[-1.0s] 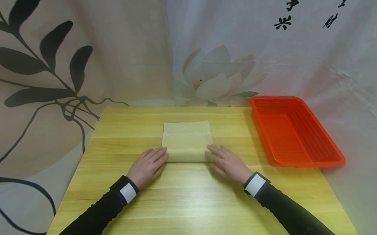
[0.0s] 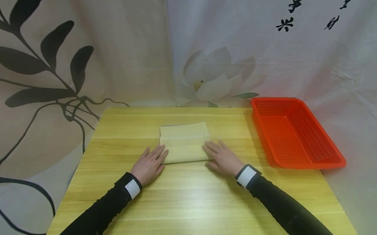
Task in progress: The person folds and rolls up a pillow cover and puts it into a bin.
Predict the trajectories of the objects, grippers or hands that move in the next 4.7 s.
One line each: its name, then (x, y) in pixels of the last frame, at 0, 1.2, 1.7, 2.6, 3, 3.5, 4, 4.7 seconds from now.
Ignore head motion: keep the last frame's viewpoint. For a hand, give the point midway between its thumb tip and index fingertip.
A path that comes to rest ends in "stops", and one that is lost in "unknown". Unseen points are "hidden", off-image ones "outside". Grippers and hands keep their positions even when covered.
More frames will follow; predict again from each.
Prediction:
pale yellow pillow cover: (185, 143) (185, 143) (186, 145) (187, 146) (187, 149) stops

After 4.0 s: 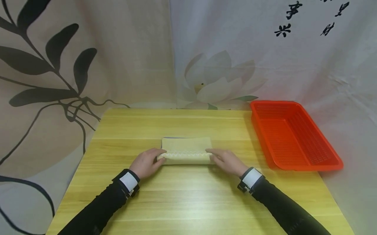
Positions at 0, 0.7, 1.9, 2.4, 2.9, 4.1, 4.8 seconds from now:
right hand: (205, 154) (205, 162) (200, 156) (200, 157) (200, 157) (201, 154) (197, 160)

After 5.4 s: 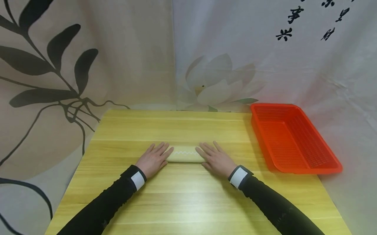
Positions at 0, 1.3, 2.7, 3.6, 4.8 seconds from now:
pale yellow pillow cover: (185, 154) (185, 155) (182, 154) (189, 149) (280, 116)
left hand: (168, 155) (169, 156) (149, 169) (150, 171) (156, 159)
right hand: (197, 156) (195, 157) (181, 155) (191, 149) (279, 120)

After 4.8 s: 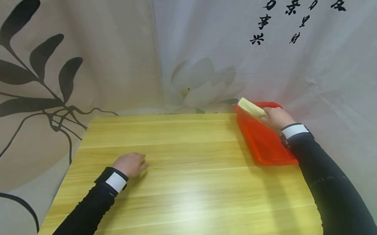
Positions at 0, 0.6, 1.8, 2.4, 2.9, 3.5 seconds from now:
pale yellow pillow cover: (259, 114) (264, 122) (255, 136) (254, 136) (254, 137) (258, 140)
right hand: (259, 118) (263, 127) (250, 139) (247, 131) (248, 133) (244, 122)

